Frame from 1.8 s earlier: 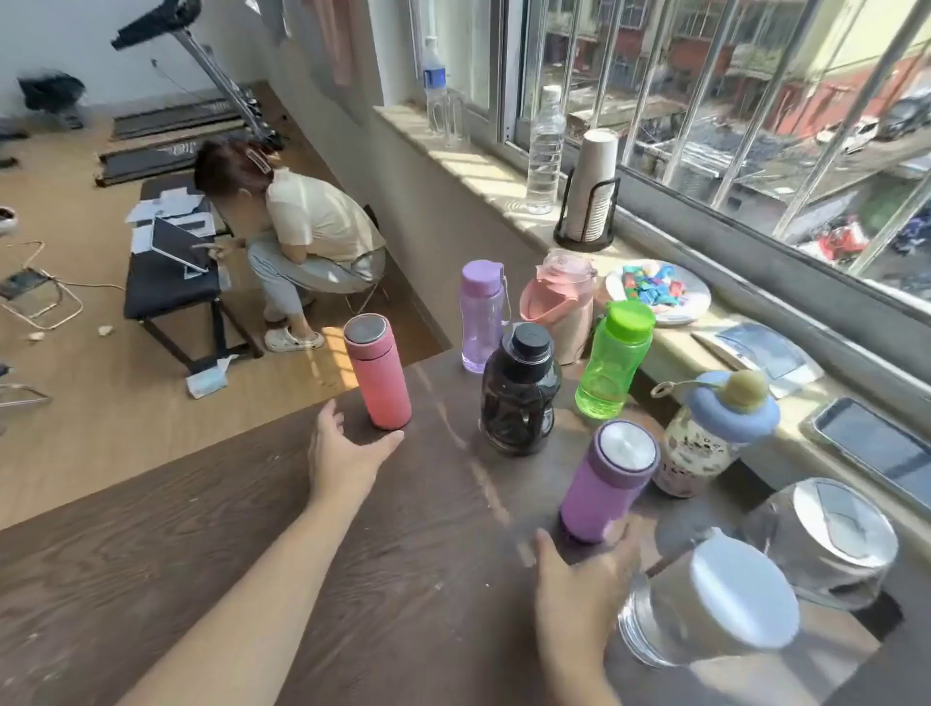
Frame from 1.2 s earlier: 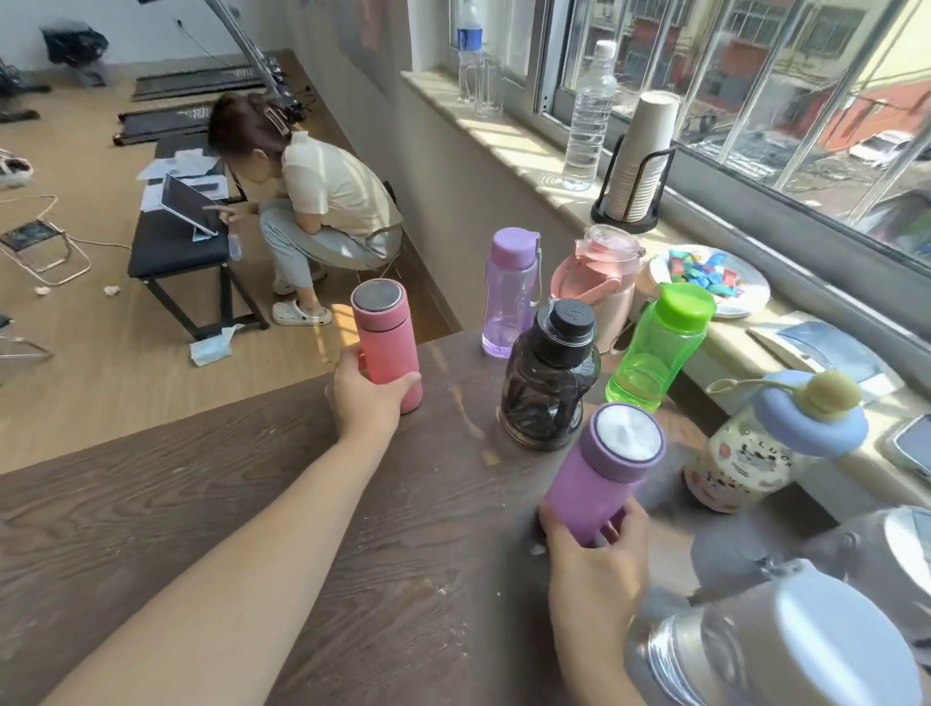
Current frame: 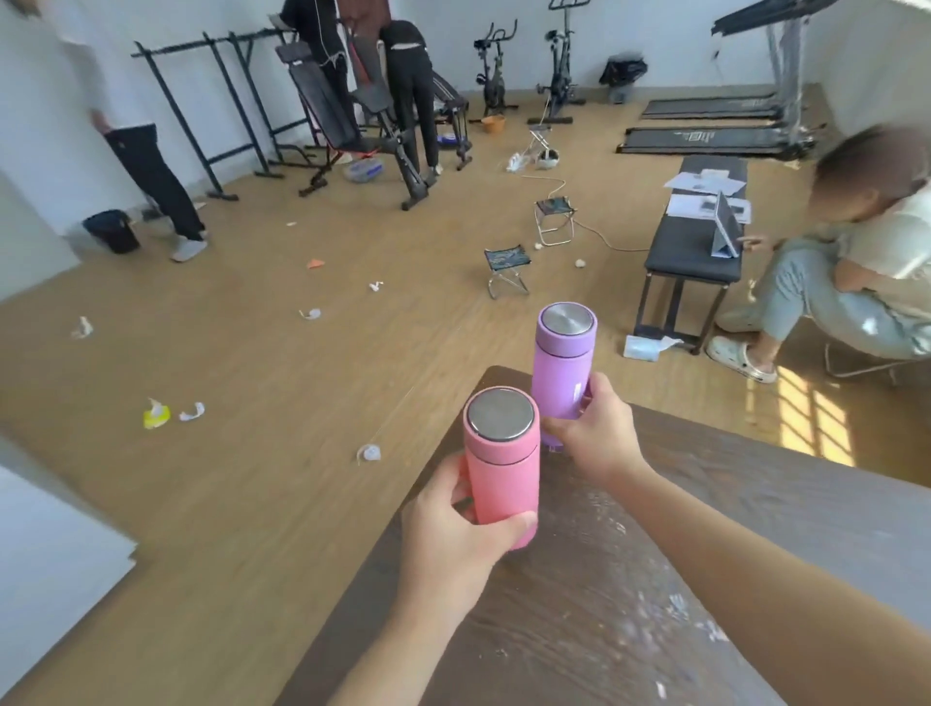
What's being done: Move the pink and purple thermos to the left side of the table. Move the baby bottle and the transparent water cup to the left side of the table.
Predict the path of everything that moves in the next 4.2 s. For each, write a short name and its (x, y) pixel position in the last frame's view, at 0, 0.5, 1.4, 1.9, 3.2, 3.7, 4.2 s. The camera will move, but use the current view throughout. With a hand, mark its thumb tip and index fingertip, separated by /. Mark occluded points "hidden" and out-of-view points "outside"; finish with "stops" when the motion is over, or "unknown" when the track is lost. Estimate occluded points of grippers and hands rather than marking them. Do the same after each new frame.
purple thermos: (561, 368) (535, 367) (536, 378) stops
baby bottle with blue and yellow lid: hidden hidden hidden hidden outside (764, 663) outside
transparent cup with white lid: hidden hidden hidden hidden hidden outside (499, 596)
left hand: (524, 525)/(506, 467) (521, 528)/(501, 472) outside unknown
right hand: (541, 430)/(568, 402) (518, 424)/(548, 405) outside unknown

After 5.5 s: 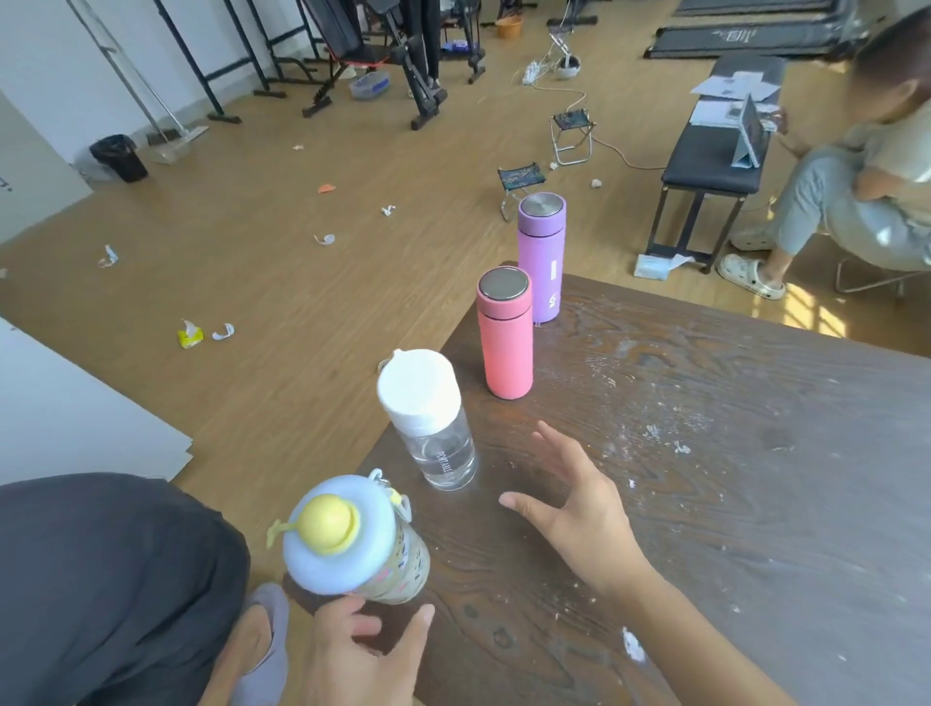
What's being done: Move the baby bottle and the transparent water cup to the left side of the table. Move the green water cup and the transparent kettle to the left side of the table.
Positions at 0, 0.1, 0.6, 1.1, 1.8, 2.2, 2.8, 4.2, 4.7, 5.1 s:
green water cup: outside outside outside outside hidden hidden hidden (635, 365) (644, 364) (644, 364)
left hand: (455, 621)/(400, 608) (490, 612)/(450, 642) outside/(911, 504) outside unknown
right hand: (500, 499)/(537, 419) (554, 505)/(590, 430) outside outside unknown

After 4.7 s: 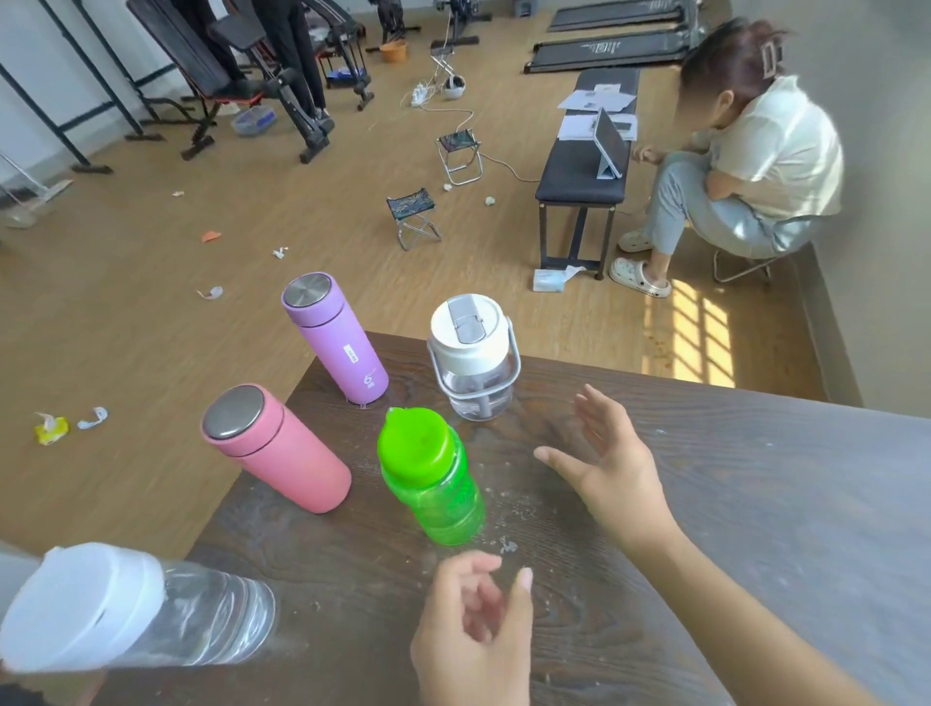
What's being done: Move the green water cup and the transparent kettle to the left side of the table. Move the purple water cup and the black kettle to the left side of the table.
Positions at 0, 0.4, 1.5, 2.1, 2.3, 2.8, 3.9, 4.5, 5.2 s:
translucent purple water cup: outside outside outside outside outside (821, 619) outside outside outside
black kettle: outside outside outside outside outside outside (356, 596) (362, 599) (351, 615)
left hand: (547, 580)/(505, 552) (842, 541)/(781, 452) outside outside outside (842, 681)/(772, 576) outside outside outside
right hand: (535, 456)/(581, 388) (868, 552)/outside outside outside outside outside outside/(360, 596) outside/(361, 594) outside/(544, 570)

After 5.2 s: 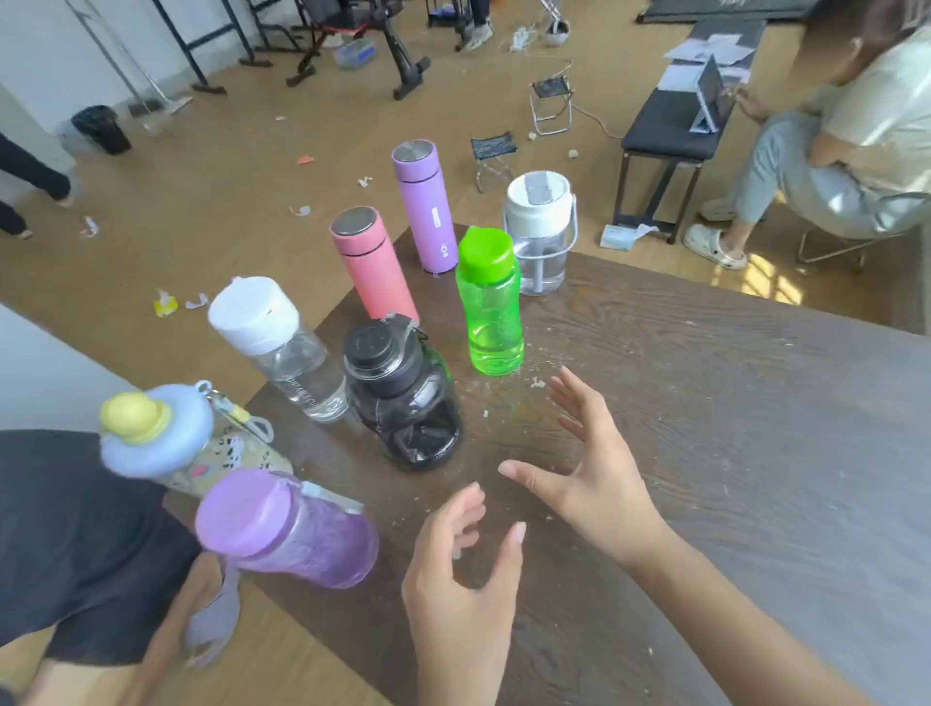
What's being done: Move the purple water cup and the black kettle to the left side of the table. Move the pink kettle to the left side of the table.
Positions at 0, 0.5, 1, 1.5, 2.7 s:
pink kettle with handle: outside outside outside outside (620, 282)
left hand: (522, 530)/(484, 488) outside outside outside (648, 335)/(622, 282)
right hand: (500, 467)/(562, 370) outside outside outside (649, 320)/(662, 268)

